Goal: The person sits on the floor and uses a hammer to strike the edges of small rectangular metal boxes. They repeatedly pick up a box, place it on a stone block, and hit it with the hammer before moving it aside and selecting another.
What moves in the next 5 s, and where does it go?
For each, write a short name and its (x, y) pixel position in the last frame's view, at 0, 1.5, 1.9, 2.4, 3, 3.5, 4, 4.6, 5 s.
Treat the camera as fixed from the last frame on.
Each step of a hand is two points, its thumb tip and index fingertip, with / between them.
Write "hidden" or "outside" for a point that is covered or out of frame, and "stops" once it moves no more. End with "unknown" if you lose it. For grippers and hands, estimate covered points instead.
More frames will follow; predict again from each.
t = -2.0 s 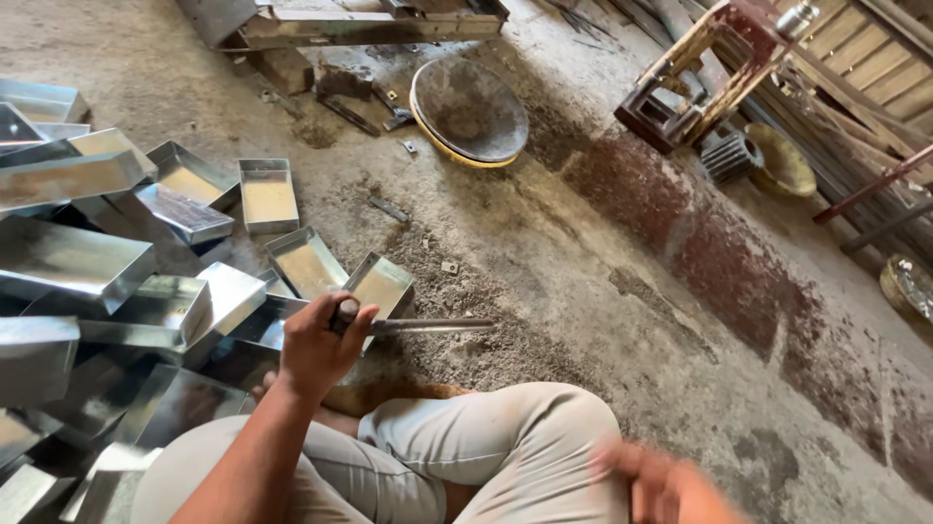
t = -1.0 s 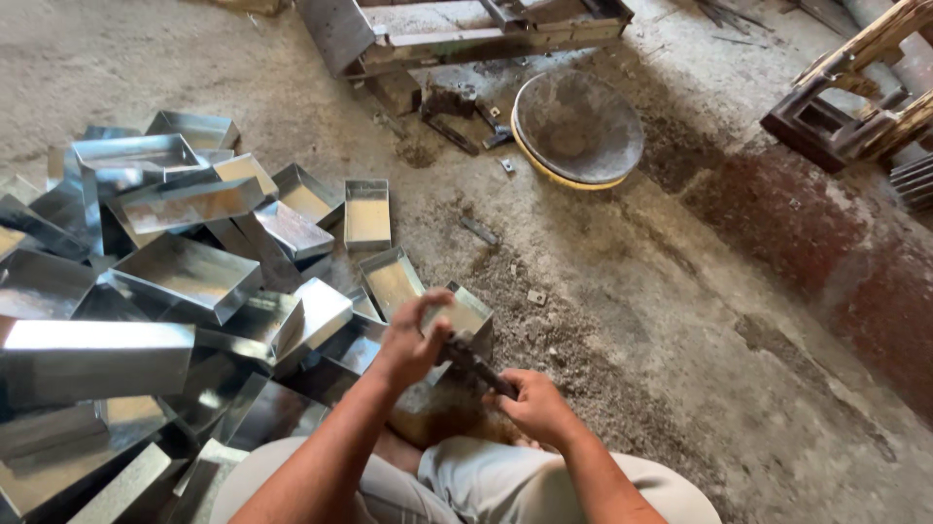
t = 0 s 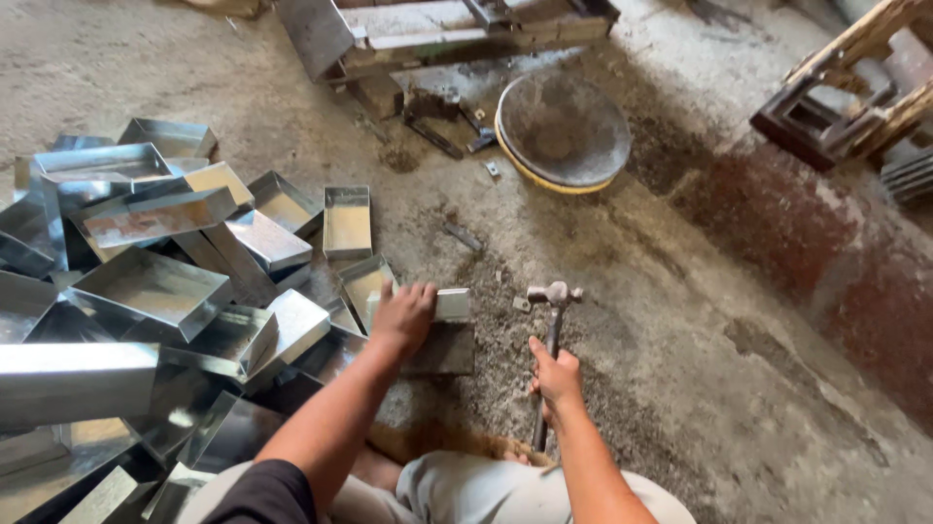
ball-peen hammer: (554, 338) (493, 332) (490, 341) (555, 346) (485, 333) (483, 335) (493, 343) (477, 343) (506, 331)
small rectangular metal box: (423, 310) (415, 332) (413, 334) (413, 332) (402, 329) (400, 330) (395, 321) stops
left hand: (426, 298)/(433, 282) (414, 330)/(423, 318) (414, 330)/(421, 321) (412, 327)/(422, 316) (409, 325)/(415, 316) (408, 329)/(417, 313) (426, 344)/(397, 282) (402, 362)/(399, 287) (421, 315)/(377, 284)
right hand: (533, 339)/(542, 357) (508, 363)/(503, 331) (498, 365)/(503, 336) (528, 359)/(522, 361) (483, 360)/(491, 334) (488, 367)/(493, 344) (494, 370)/(501, 346) (479, 365)/(481, 348) (503, 356)/(506, 343)

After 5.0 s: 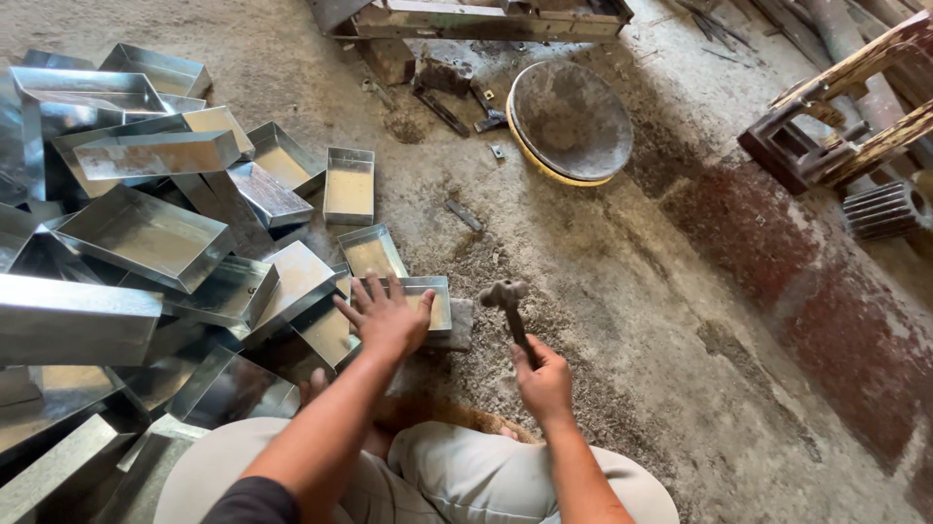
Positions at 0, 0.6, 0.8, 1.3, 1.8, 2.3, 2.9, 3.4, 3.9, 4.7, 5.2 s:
ball-peen hammer: (516, 326) (535, 332) (548, 325) (507, 337) (535, 333) (642, 277) (522, 259) (663, 332) (527, 326) (534, 332) (510, 349)
small rectangular metal box: (401, 306) (434, 324) (432, 316) (423, 316) (427, 317) (458, 311) (463, 312) (431, 321) stops
left hand: (430, 302)/(388, 265) (414, 307)/(433, 289) (422, 306)/(437, 290) (419, 304)/(426, 299) (416, 304)/(423, 298) (434, 303)/(433, 293) (434, 306)/(434, 292) (425, 313)/(436, 307) (424, 314)/(433, 308) (439, 352)/(422, 283) (416, 367)/(419, 286)
right hand: (512, 350)/(514, 338) (528, 349)/(529, 341) (541, 356)/(546, 338) (522, 360)/(522, 339) (523, 351)/(515, 359) (631, 311)/(639, 291) (514, 295)/(530, 267) (624, 344)/(628, 329) (518, 340)/(523, 318) (527, 344)/(531, 333) (512, 363)/(515, 340)

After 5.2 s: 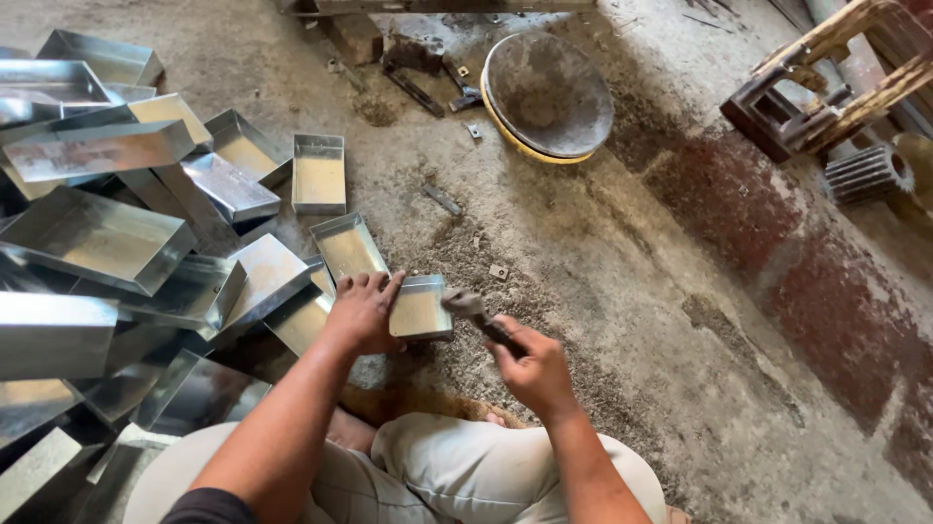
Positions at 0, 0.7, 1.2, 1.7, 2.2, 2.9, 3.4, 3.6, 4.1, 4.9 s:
ball-peen hammer: (490, 327) (494, 299) (521, 305) (528, 299) (529, 302) (521, 299) (684, 363) (492, 325) (495, 324) (512, 303)
small rectangular metal box: (404, 307) (373, 324) (408, 312) (406, 302) (388, 301) (389, 296) (429, 281) (425, 277) (421, 277) (371, 335)
left hand: (397, 351)/(397, 268) (382, 314)/(357, 281) (378, 324)/(415, 266) (395, 315)/(368, 351) (383, 294)/(386, 285) (411, 339)/(401, 252) (432, 323)/(405, 244) (428, 322)/(403, 245) (419, 327)/(395, 241) (392, 316)/(357, 288)
right hand: (492, 342)/(495, 318) (485, 316)/(491, 301) (511, 313)/(518, 309) (519, 311)/(528, 306) (520, 314)/(528, 304) (513, 312)/(522, 303) (645, 372)/(646, 340) (487, 348)/(491, 334) (493, 346)/(498, 326) (502, 333)/(506, 314)

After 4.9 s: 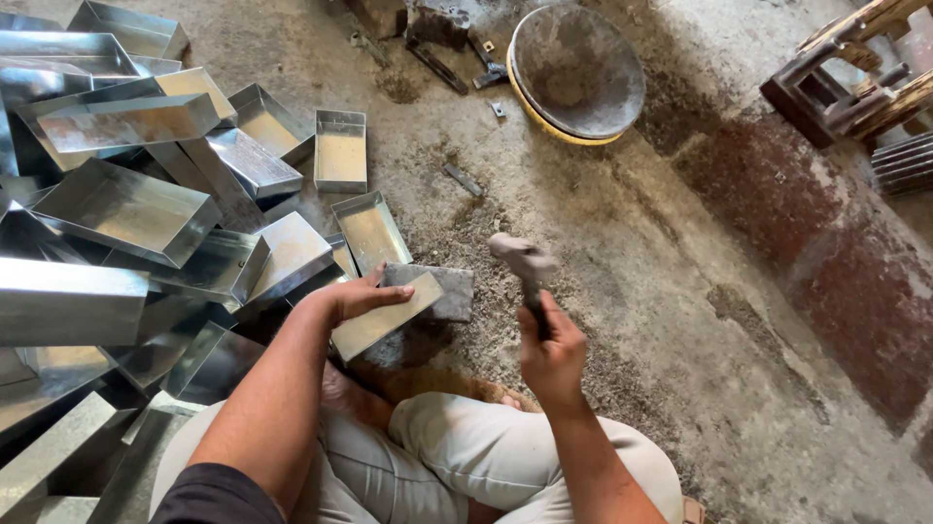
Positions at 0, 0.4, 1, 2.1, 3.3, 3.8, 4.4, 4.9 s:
ball-peen hammer: (531, 288) (510, 299) (532, 294) (503, 285) (453, 334) (471, 310) (492, 306) (493, 314)
small rectangular metal box: (386, 314) (387, 317) (408, 288) (416, 297) (685, 309) (688, 354) stops
small rectangular metal box: (319, 301) (319, 301) (319, 301) (319, 301) (319, 301) (319, 301) (351, 293) (391, 261)
left hand: (409, 296)/(375, 267) (410, 297)/(378, 266) (424, 323)/(409, 246) (418, 343)/(426, 260) (649, 372)/(696, 316) (323, 442)/(290, 415) (363, 326)/(346, 311) (385, 279)/(380, 279)
right hand: (519, 318)/(525, 299) (504, 322)/(508, 299) (521, 311)/(525, 296) (491, 296)/(493, 298) (454, 336)/(460, 333) (468, 333)/(473, 332) (490, 324)/(493, 327) (489, 324)/(492, 330)

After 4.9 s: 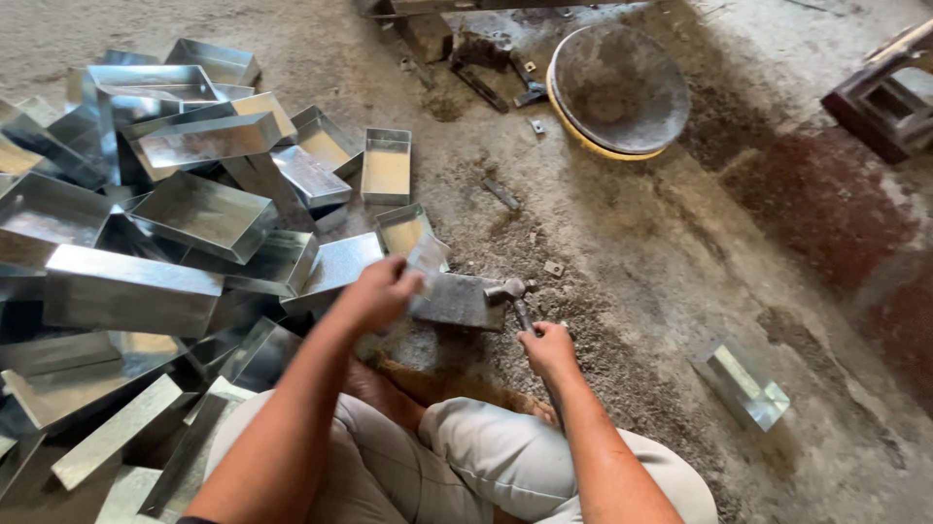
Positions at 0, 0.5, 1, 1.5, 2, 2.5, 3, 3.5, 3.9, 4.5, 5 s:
ball-peen hammer: (525, 320) (544, 325) (539, 305) (507, 319) (532, 300) (583, 293) (524, 300) (561, 292) (764, 411) (544, 302) (553, 307)
small rectangular metal box: (424, 262) (432, 297) (433, 284) (433, 286) (447, 302) (436, 316) (427, 310) (439, 302) (463, 270) (465, 259) (456, 286)
left hand: (418, 279)/(413, 279) (439, 345)/(449, 258) (423, 321)/(431, 247) (427, 323)/(433, 247) (429, 335)/(453, 268) (440, 307)/(420, 265) (434, 298)/(412, 267) (439, 311)/(422, 246) (457, 311)/(443, 236) (457, 306)/(443, 228) (446, 318)/(444, 243)
right hand: (520, 330)/(523, 336) (531, 324)/(533, 328) (528, 322)/(533, 296) (517, 332)/(516, 303) (529, 319)/(534, 295) (570, 307)/(573, 306) (519, 317)/(526, 304) (546, 310)/(552, 302) (673, 385)/(689, 349) (537, 322)/(544, 303) (544, 323)/(551, 306)

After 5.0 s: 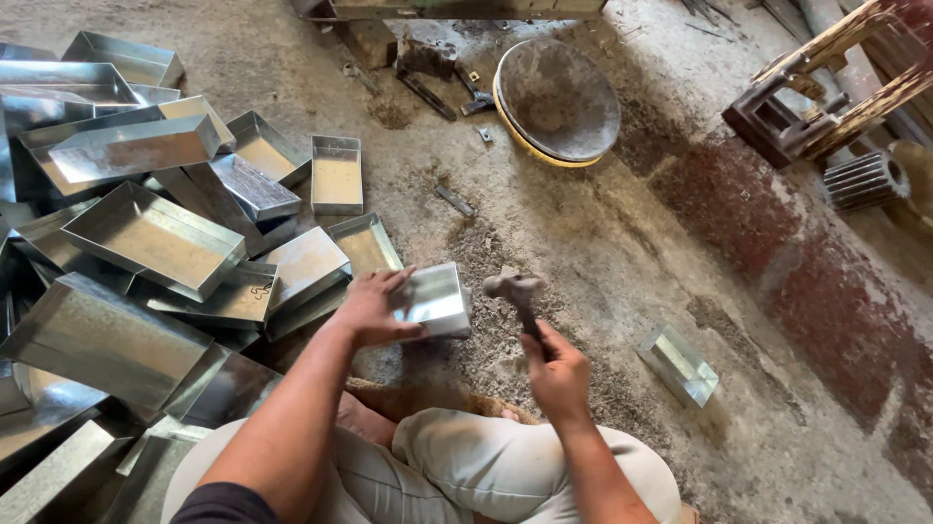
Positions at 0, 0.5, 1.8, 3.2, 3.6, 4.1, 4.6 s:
ball-peen hammer: (528, 317) (579, 330) (533, 298) (475, 258) (537, 280) (538, 310) (493, 321)
small rectangular metal box: (424, 303) (391, 322) (430, 297) (456, 294) (442, 306) (400, 319) (402, 323)
left hand: (419, 336)/(410, 261) (402, 311)/(372, 285) (397, 291)/(402, 278) (431, 300)/(421, 277) (417, 291)/(416, 284) (419, 309)/(411, 271) (406, 319)/(414, 273)
right hand: (522, 334)/(525, 317) (554, 333)/(553, 314) (526, 319)/(537, 303) (476, 287)/(486, 256) (531, 304)/(529, 295) (527, 327)/(530, 326) (483, 335)/(489, 318)

